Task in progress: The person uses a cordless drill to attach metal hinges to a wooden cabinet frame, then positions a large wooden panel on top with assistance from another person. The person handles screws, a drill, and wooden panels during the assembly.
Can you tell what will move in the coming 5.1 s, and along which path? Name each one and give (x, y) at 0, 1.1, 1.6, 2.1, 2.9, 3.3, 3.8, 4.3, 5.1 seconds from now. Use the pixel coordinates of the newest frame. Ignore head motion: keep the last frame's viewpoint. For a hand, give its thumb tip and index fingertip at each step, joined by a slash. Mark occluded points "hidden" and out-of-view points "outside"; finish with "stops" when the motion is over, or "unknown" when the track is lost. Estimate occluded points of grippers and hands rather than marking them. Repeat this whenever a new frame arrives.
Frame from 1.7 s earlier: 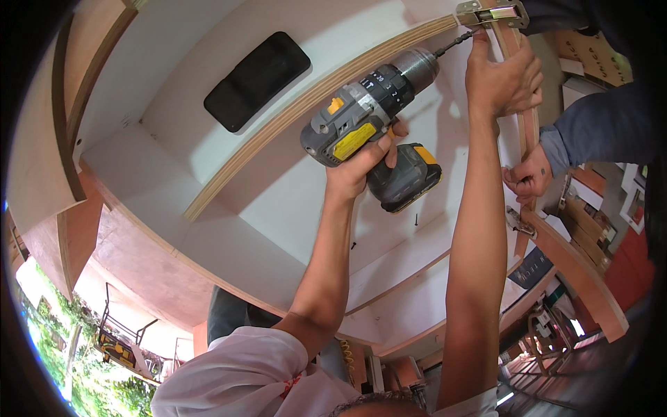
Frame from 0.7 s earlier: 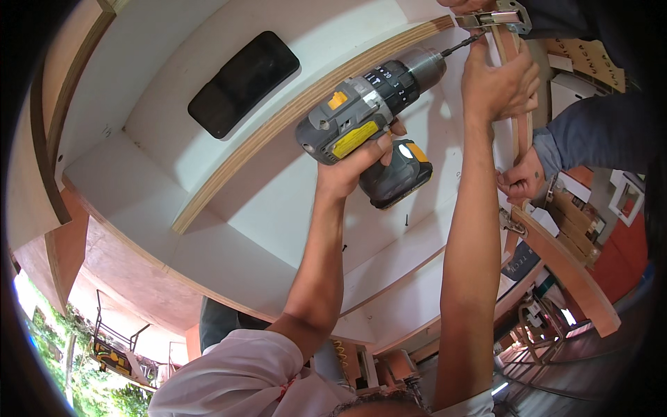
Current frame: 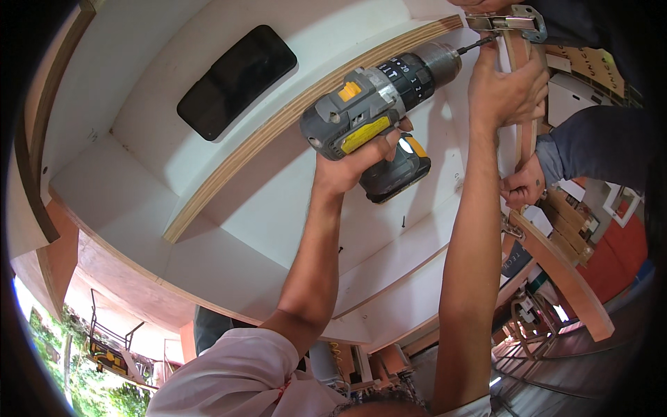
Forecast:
gray and yellow cordless drill: (370, 106) (375, 106) (375, 106) (376, 107) (382, 109) (387, 107) stops
left hand: (391, 138)/(397, 118) (399, 135)/(399, 114) (399, 134)/(399, 113) (398, 137)/(398, 117) (401, 134)/(401, 116) (406, 134)/(407, 117) (417, 139)/(413, 119) (418, 134)/(420, 127) (426, 133)/(428, 120)

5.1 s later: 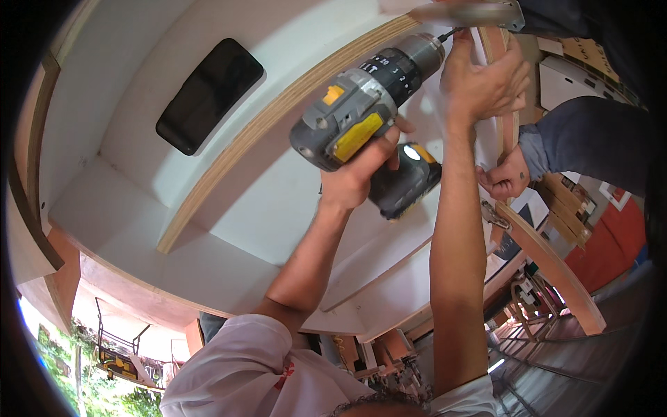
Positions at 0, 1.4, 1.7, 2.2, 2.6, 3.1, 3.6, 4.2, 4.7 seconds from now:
gray and yellow cordless drill: (354, 111) (259, 232) (258, 229) (271, 234) (263, 235) (245, 220) (233, 214) (263, 219) (252, 221)
left hand: (394, 135)/(397, 121) (281, 229)/(280, 201) (278, 225)/(279, 200) (295, 240)/(297, 214) (283, 268)/(303, 223) (266, 259)/(289, 208) (237, 232)/(263, 197) (266, 238)/(280, 207) (264, 237)/(275, 202)
right hand: (454, 28)/(506, 39) (404, 265)/(413, 261) (385, 242)/(389, 243) (413, 259)/(412, 250) (454, 175)/(447, 162) (451, 133)/(443, 113) (423, 252)/(420, 247) (401, 258)/(398, 253) (359, 268)/(363, 267)

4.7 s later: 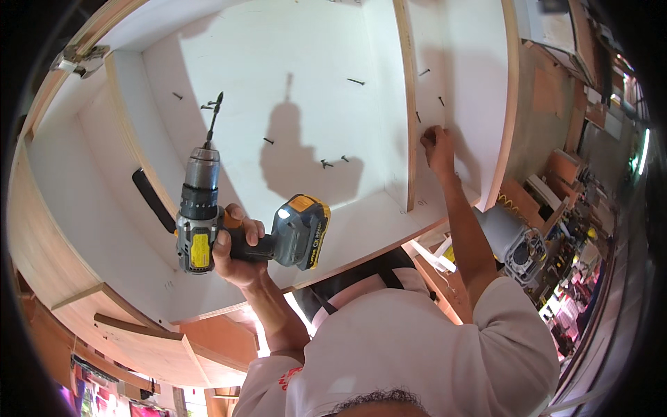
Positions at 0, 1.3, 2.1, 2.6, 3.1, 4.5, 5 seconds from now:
gray and yellow cordless drill: (208, 236) (188, 241) (145, 220) (157, 216) stops
small black screw: hidden (112, 114) (56, 126) (70, 128) stops
left hand: (220, 236)/(219, 206) (197, 255)/(196, 206) (147, 228)/(147, 184) (162, 220)/(154, 179) stops
right hand: (426, 138)/(430, 134) (121, 97)/(126, 98) unknown

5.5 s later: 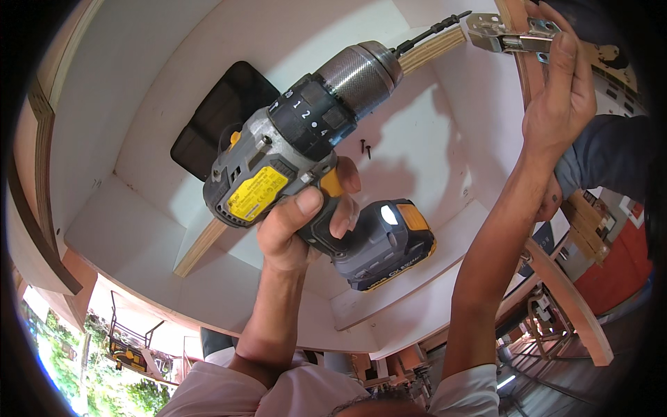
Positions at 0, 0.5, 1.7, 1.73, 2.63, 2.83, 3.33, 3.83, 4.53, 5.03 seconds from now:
gray and yellow cordless drill: (276, 167) (275, 168) (280, 165) (281, 166) (317, 144) (325, 140) (326, 139) (327, 138) (331, 140) (330, 146)
small black screw: (465, 15) (457, 20) (455, 19) (454, 18) (452, 25) (457, 27) (458, 28) (458, 27) (459, 27) (465, 29)
left hand: (303, 198)/(331, 140) (303, 194)/(331, 141) (314, 193)/(340, 133) (316, 192)/(340, 134) (350, 166)/(366, 128) (357, 165)/(371, 127) (361, 164)/(373, 125) (362, 164)/(373, 124) (367, 166)/(378, 129) (371, 172)/(381, 146)
right hand: (570, 40)/(544, 11) (564, 40)/(536, 13) (565, 38)/(536, 15) (564, 38)/(536, 14) (550, 41)/(522, 24) (551, 42)/(524, 28) (552, 43)/(526, 27) (552, 44)/(528, 27) (549, 41)/(530, 19) (547, 36)/(533, 11)

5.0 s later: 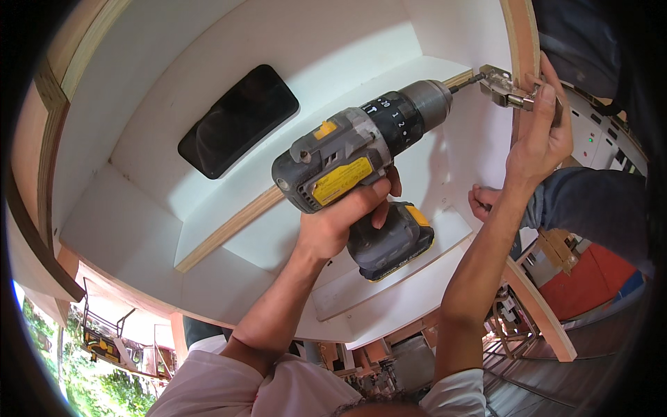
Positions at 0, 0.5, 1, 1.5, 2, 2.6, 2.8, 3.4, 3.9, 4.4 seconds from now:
gray and yellow cordless drill: (344, 160) (348, 159) (354, 151) (365, 145) (367, 147) (367, 157) (370, 156) (378, 148) (385, 141) (386, 144)
small black screw: (483, 76) (485, 74) (489, 73) (491, 69) (491, 68) (487, 68) (489, 68) (495, 67) (503, 69) (503, 69)
left hand: (380, 188)/(389, 164) (384, 188)/(391, 152) (389, 177)/(394, 145) (380, 162)/(388, 127) (381, 168)/(389, 136) (384, 172)/(391, 148) (388, 171)/(395, 150) (395, 167)/(402, 144) (405, 159)/(413, 143) (404, 161)/(410, 140)
right hand: (549, 88)/(542, 62) (549, 89)/(545, 64) (550, 88)/(541, 61) (554, 107)/(534, 78) (548, 110)/(524, 77) (552, 106)/(530, 75) (545, 104)/(525, 75) (545, 107)/(523, 78) (546, 106)/(524, 78) (551, 104)/(528, 76)

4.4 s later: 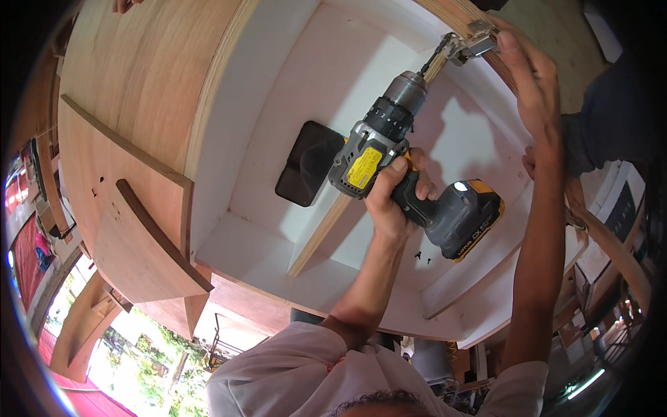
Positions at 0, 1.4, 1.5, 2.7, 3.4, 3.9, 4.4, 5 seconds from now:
gray and yellow cordless drill: (373, 158) (384, 279) (376, 273) (348, 269) stops
narrow wooden plank: (620, 255) (620, 255) (620, 255) (620, 255) hidden hidden (360, 382) (201, 303)
left hand: (401, 163)/(410, 142) (389, 296)/(370, 232) (381, 291)/(361, 226) (323, 260)/(316, 238) (316, 264)/(308, 245) (308, 264)/(310, 247) (308, 381)/(311, 358) (229, 349)/(237, 339)
right hand: (507, 35)/(484, 20) (469, 275)/(469, 266) (460, 284)/(461, 276) (611, 242)/(615, 232) unknown

